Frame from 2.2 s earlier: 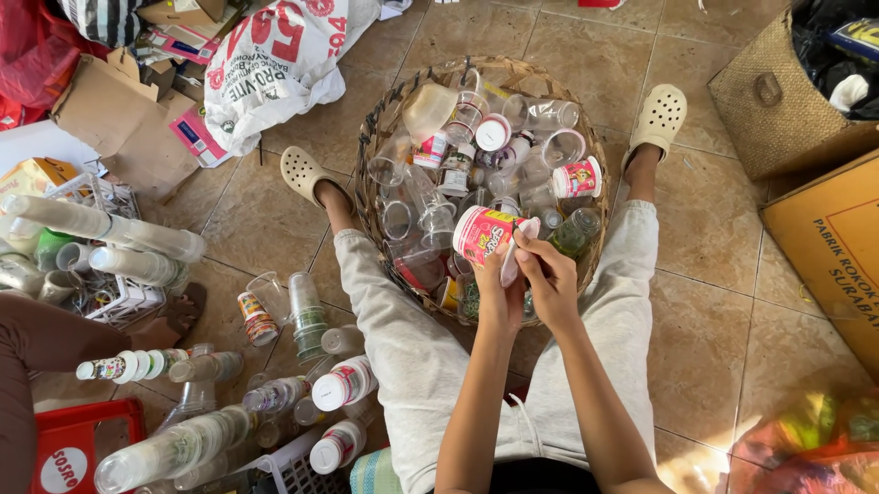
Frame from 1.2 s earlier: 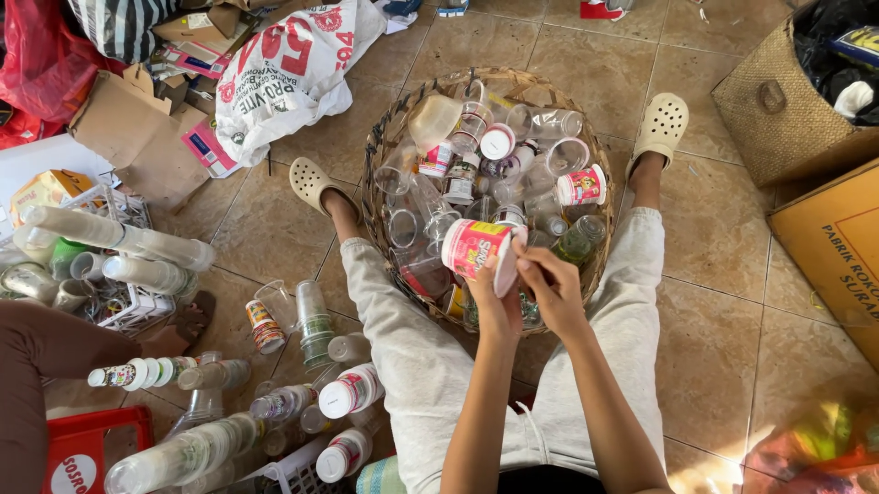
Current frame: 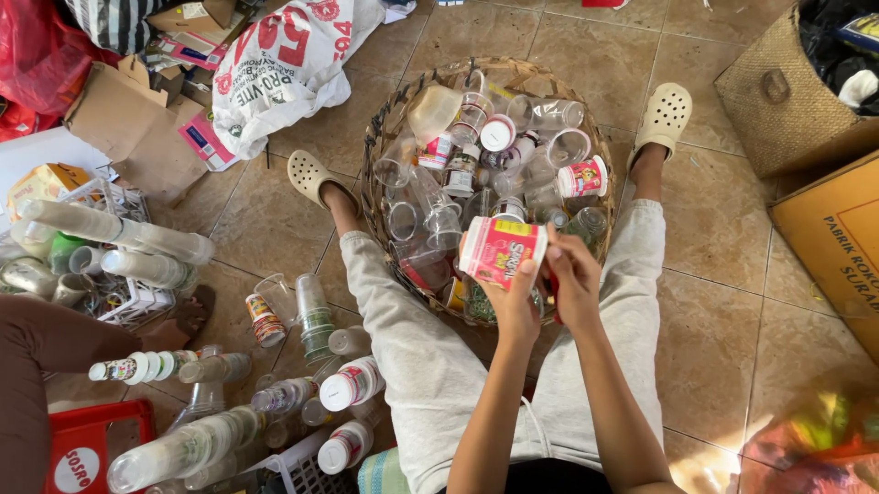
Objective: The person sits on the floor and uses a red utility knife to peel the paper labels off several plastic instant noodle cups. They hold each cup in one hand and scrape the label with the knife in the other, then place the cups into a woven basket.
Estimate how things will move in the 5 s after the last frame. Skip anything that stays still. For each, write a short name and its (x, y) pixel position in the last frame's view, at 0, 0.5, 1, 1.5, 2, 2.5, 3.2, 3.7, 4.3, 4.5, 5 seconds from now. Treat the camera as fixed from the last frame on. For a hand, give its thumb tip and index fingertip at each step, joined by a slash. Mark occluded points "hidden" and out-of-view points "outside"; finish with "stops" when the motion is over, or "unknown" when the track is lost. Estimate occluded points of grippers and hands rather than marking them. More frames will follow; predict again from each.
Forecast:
pink-labelled white plastic cup: (503, 252) (502, 254) (496, 253) (500, 255) (481, 257) (472, 256) (474, 252) (474, 254) (487, 255) stops
red utility knife: (554, 288) (549, 289) (551, 290) (551, 288) (525, 288) hidden hidden hidden (553, 285) (550, 284) (557, 281)
left hand: (533, 257)/(477, 242) (530, 254)/(467, 241) (524, 256)/(465, 242) (526, 261)/(472, 246) (495, 270)/(483, 261) (480, 274)/(490, 263) (489, 262)/(478, 250) (492, 262)/(465, 254) (502, 262)/(477, 253) stops
right hand: (558, 251)/(545, 237) (560, 249)/(544, 242) (558, 261)/(544, 253) (561, 251)/(547, 244) (528, 258)/(515, 251) (520, 264)/(508, 253) (499, 278)/(493, 265) (501, 280)/(494, 272) (529, 265)/(518, 268) (521, 272)/(512, 264) (562, 232)/(548, 220)

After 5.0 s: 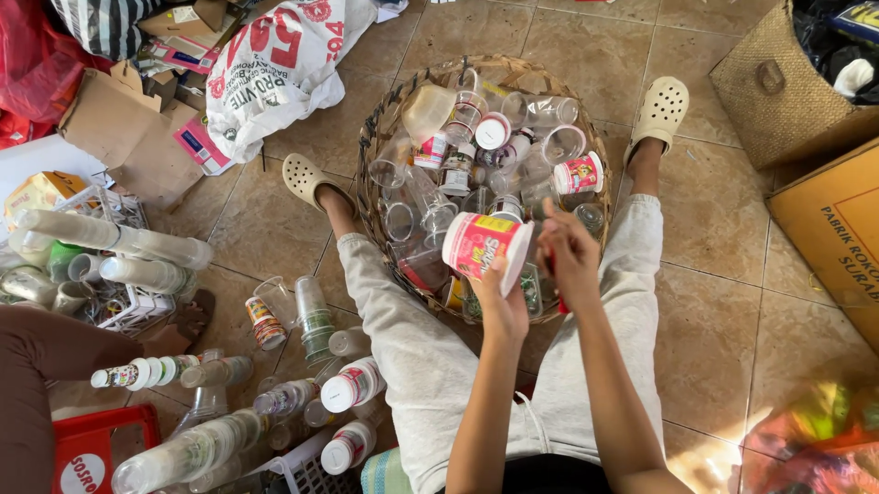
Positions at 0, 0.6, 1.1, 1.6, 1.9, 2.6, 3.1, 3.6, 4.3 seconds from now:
pink-labelled white plastic cup: (486, 250) (496, 247) (486, 248) (502, 272) (516, 274) (499, 259) (511, 280) (531, 253) (559, 235)
red utility knife: (554, 274) (635, 260) (631, 275) (571, 292) (564, 290) (579, 290) (559, 300) (563, 285) (573, 287)
left hand: (494, 257)/(474, 244) (522, 259)/(464, 222) (513, 263)/(458, 224) (530, 287)/(482, 241) (561, 308)/(509, 245) (533, 282)/(489, 228) (529, 322)/(497, 243) (504, 319)/(501, 271) (510, 257)/(495, 220)
right hand: (558, 225)/(543, 214) (612, 223)/(631, 183) (606, 230)/(616, 199) (549, 250)/(535, 255) (541, 256)/(535, 255) (562, 248)/(553, 255) (529, 270)/(538, 276) (555, 262)/(564, 261) (567, 233)/(583, 225)

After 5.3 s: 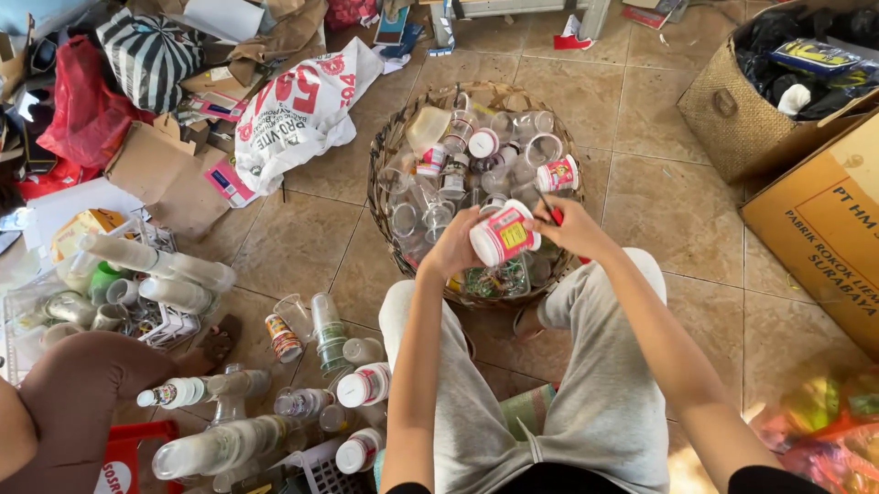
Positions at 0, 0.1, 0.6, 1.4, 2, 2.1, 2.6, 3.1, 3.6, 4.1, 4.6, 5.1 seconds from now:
pink-labelled white plastic cup: (504, 233) (500, 221) (468, 179) (432, 193) (442, 196) (447, 198) (462, 199) (444, 193) (447, 196) (451, 200) stops
red utility knife: (560, 221) (557, 211) (522, 208) (477, 236) (500, 228) (503, 227) (522, 216) (505, 225) (506, 222) stops
left hand: (477, 201)/(499, 208) (481, 193)/(496, 204) (440, 161)/(457, 163) (395, 183)/(421, 171) (412, 180)/(437, 172) (416, 181)/(440, 175) (429, 178)/(456, 183) (414, 172)/(446, 168) (419, 184)/(442, 179) (424, 187)/(446, 186) stops
right hand: (528, 226)/(550, 223) (522, 209)/(547, 210) (490, 170)/(516, 188) (466, 230)/(464, 221) (482, 225)/(492, 226) (484, 227)/(498, 225) (503, 212)/(515, 214) (486, 221)/(497, 230) (481, 222)/(498, 227) (483, 221)/(500, 223) (488, 227)/(500, 222) (486, 222)/(511, 226)

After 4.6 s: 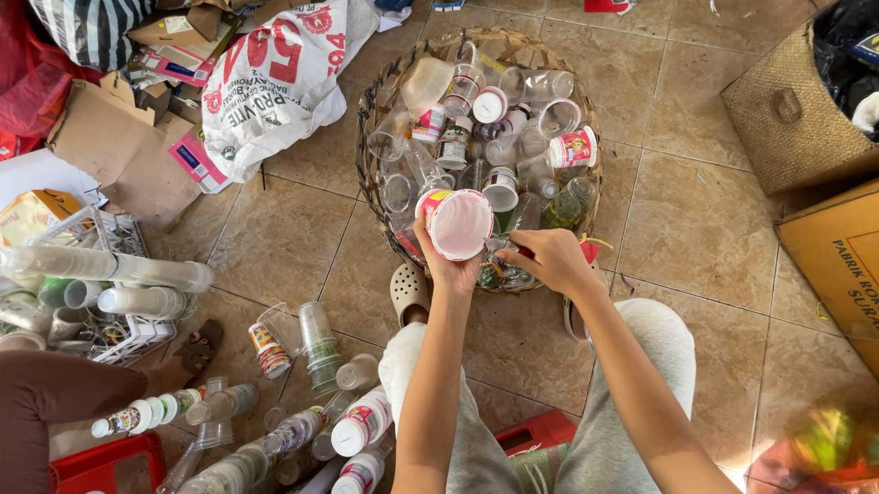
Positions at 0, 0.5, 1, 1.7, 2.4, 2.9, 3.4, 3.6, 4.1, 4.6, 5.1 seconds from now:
pink-labelled white plastic cup: (455, 222) (458, 222) (470, 235) (439, 226) (462, 230) (455, 210) (459, 209) (458, 209) (464, 212) (446, 212) (454, 213)
red utility knife: (530, 250) (530, 250) (560, 222) (533, 245) (534, 239) (542, 255) (538, 252) (532, 254) (538, 250) (523, 254) (534, 247)
left hand: (421, 212)/(448, 204) (426, 208)/(450, 203) (433, 215)/(463, 212) (395, 211)/(434, 199) (424, 204)/(477, 192) (404, 205)/(451, 189) (417, 207)/(457, 196) (414, 205)/(456, 195) (428, 204)/(461, 197) (412, 204)/(443, 199) (429, 199)/(450, 200)
right hand: (501, 255)/(514, 245) (499, 251)/(527, 254) (531, 212)/(549, 226) (506, 241)/(529, 251) (505, 229)/(505, 224) (515, 247)/(500, 218) (508, 247)/(493, 223) (501, 254)/(484, 238) (506, 246)/(488, 230) (490, 253)/(478, 242) (498, 238)/(486, 224)

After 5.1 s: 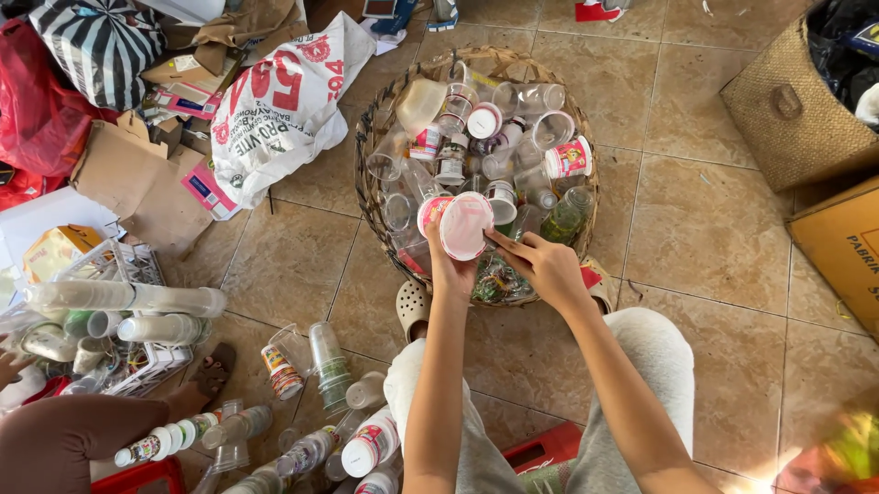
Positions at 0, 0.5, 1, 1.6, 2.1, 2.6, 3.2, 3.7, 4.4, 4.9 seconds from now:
pink-labelled white plastic cup: (457, 224) (461, 230) (450, 230) (421, 223) (448, 223) (460, 222) (455, 215) (447, 214) (471, 210) (459, 209)
red utility knife: (537, 257) (542, 256) (532, 267) (541, 258) (525, 276) (538, 260) (532, 248) (548, 271) (560, 267) (576, 268)
left hand: (432, 211)/(454, 211) (440, 216)/(460, 218) (425, 211)/(447, 213) (382, 221)/(412, 210) (411, 219)/(443, 209) (434, 206)/(451, 208) (444, 200)/(430, 212) (434, 195)/(429, 216) (462, 188)/(451, 212) (449, 187)/(440, 212)
right hand: (501, 249)/(489, 235) (506, 246)/(491, 233) (499, 265)/(487, 255) (512, 250)/(495, 231) (494, 268)/(475, 248) (513, 246)/(499, 224) (512, 236)/(501, 209) (531, 221)/(514, 192) (547, 213)/(529, 188) (557, 214)/(542, 192)

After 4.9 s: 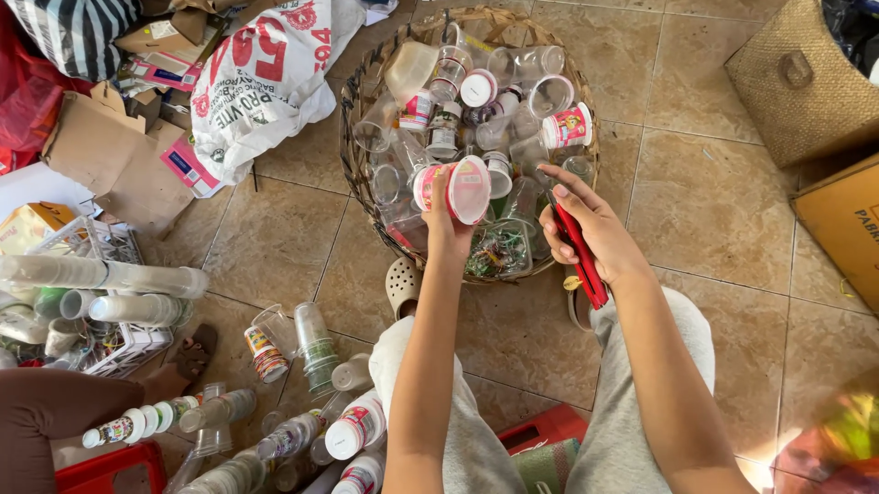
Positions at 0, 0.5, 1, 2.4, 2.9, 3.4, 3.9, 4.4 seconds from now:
pink-labelled white plastic cup: (455, 189) (475, 186) (485, 190) (452, 209) (437, 193) (439, 194) (447, 194) (450, 193)
red utility knife: (577, 246) (574, 226) (558, 226) (536, 243) (525, 249) (535, 244) (522, 242) (525, 237)
left hand: (444, 165)/(435, 193) (446, 159)/(465, 168) (456, 160)/(483, 169) (420, 178)/(446, 188) (397, 188)/(430, 179) (395, 193)/(432, 181) (409, 197)/(442, 181) (407, 192)/(446, 176)
right hand: (557, 188)/(541, 167) (546, 206)/(541, 188) (531, 219)/(515, 198) (504, 243)/(490, 232) (497, 247)/(481, 232) (503, 237)/(489, 224) (488, 234)/(477, 219) (491, 227)/(481, 221)

